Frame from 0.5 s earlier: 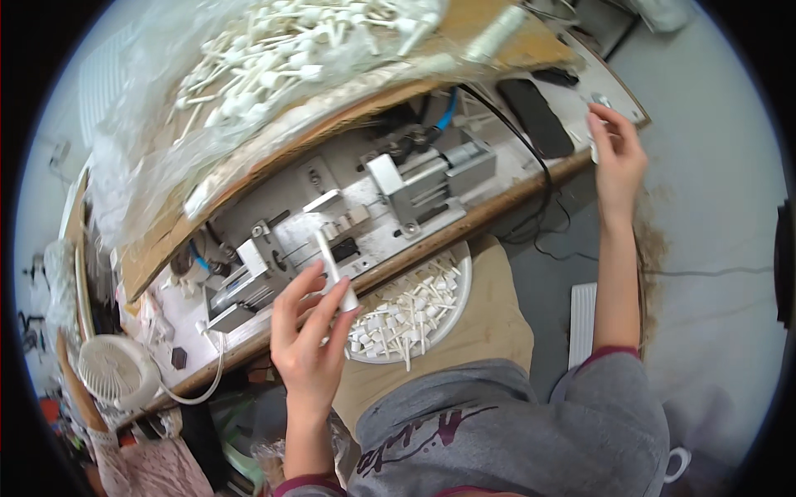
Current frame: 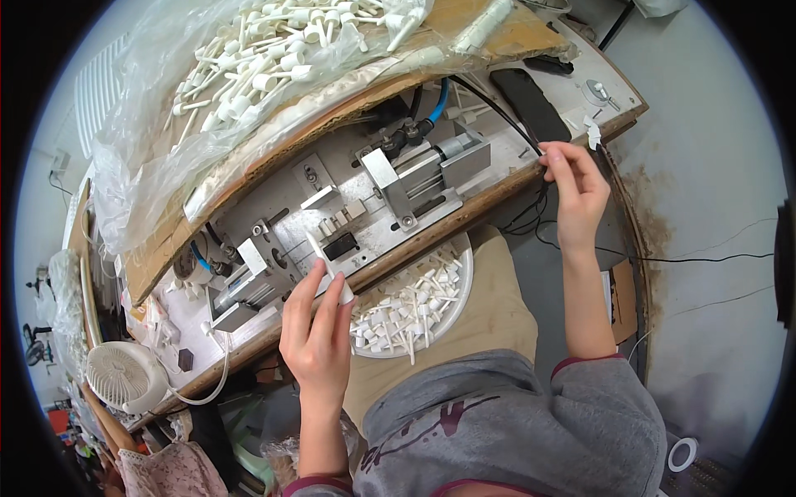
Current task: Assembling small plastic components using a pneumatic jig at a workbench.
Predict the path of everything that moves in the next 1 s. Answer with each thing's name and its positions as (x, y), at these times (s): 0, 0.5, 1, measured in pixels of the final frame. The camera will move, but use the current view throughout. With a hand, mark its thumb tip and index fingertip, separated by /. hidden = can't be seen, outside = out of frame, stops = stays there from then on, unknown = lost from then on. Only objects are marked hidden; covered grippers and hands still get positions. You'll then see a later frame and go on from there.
white plastic stem component: (328, 266) (331, 228) (333, 224)
left hand: (341, 301)/(337, 277) (355, 276)/(346, 257) (358, 270)/(353, 255)
right hand: (552, 152)/(544, 146) (487, 176)/(479, 168) (247, 83)/(227, 79)

